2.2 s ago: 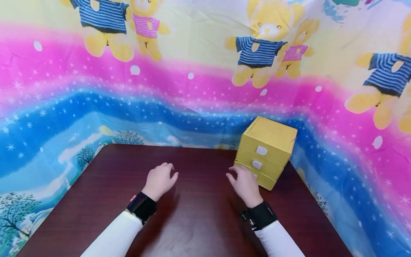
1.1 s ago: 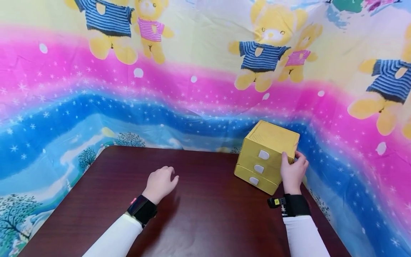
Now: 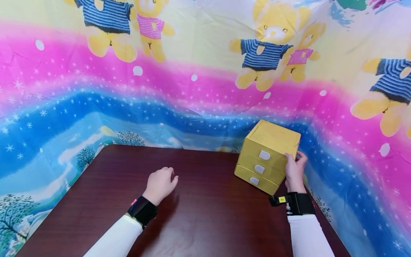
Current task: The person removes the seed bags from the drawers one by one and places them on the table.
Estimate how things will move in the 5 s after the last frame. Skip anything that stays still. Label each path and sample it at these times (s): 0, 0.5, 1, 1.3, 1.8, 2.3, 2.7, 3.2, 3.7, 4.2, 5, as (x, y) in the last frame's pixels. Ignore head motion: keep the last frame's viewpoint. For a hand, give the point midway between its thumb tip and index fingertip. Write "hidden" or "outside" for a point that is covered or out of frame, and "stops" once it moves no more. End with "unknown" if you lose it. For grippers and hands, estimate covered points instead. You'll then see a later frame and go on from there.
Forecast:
yellow three-drawer cabinet: (267, 155) (262, 156) (251, 155) (242, 154) (226, 155) (214, 155) (206, 156) (204, 154) (203, 151) (205, 150) (206, 149)
yellow drawer with white handle: (265, 154) (260, 155) (250, 156) (242, 156) (226, 158) (214, 159) (206, 161) (204, 159) (203, 156) (205, 154) (206, 153)
left hand: (175, 178) (177, 178) (179, 176) (179, 173) (184, 164) (187, 152) (183, 148) (181, 146) (181, 143) (183, 141) (184, 140)
right hand: (295, 152) (289, 152) (278, 151) (270, 149) (253, 149) (239, 149) (231, 149) (228, 147) (227, 144) (228, 143) (229, 141)

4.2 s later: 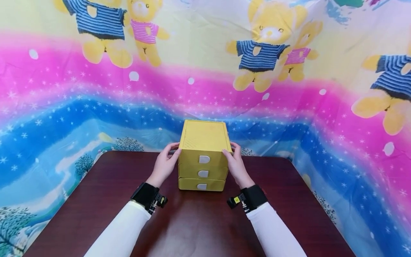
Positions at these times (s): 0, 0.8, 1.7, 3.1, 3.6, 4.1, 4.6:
yellow drawer with white handle: (204, 158) (205, 158) (205, 157) (205, 160) (206, 163) (206, 167) (207, 171)
right hand: (228, 146) (228, 145) (207, 161) (205, 165) (205, 174) (205, 181) (206, 185)

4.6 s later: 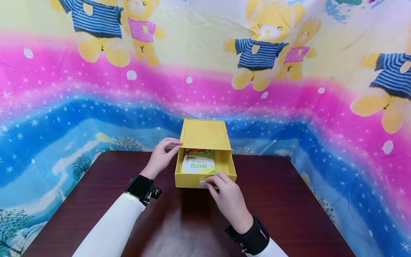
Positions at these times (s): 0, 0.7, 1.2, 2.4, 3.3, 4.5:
green and white seed packet: (198, 161) (198, 161) (198, 161) (194, 166) (198, 166) (207, 152)
right hand: (205, 185) (205, 192) (213, 179) (205, 180) (211, 176) (226, 146)

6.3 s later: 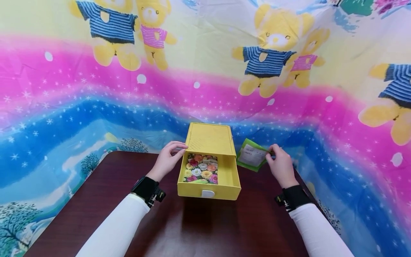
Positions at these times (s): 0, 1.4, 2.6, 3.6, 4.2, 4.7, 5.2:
green and white seed packet: (252, 155) (242, 176) (242, 175) (241, 175) (244, 186) stops
right hand: (267, 153) (249, 186) (244, 190) (244, 184) (240, 163) (223, 180) (216, 185)

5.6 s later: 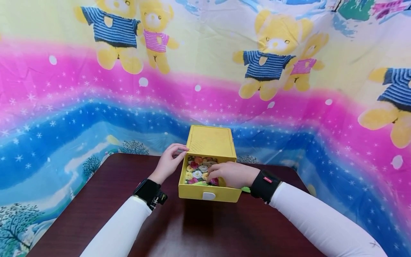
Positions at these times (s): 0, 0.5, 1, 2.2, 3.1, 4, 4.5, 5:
seed packet with colorful flowers: (201, 171) (203, 170) (203, 170) (208, 168) (216, 154) (241, 137) (260, 134) (263, 142)
right hand: (214, 186) (215, 187) (213, 188) (217, 177) (233, 158) (259, 142) (276, 140) (279, 148)

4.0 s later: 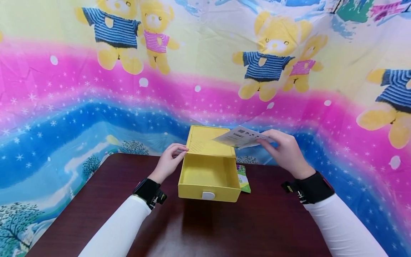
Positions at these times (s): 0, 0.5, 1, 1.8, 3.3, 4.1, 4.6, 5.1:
seed packet with colorful flowers: (241, 137) (259, 134) (262, 142) (258, 162) (261, 179) stops
right hand: (259, 142) (275, 140) (278, 148) (270, 170) (271, 187) (270, 195) stops

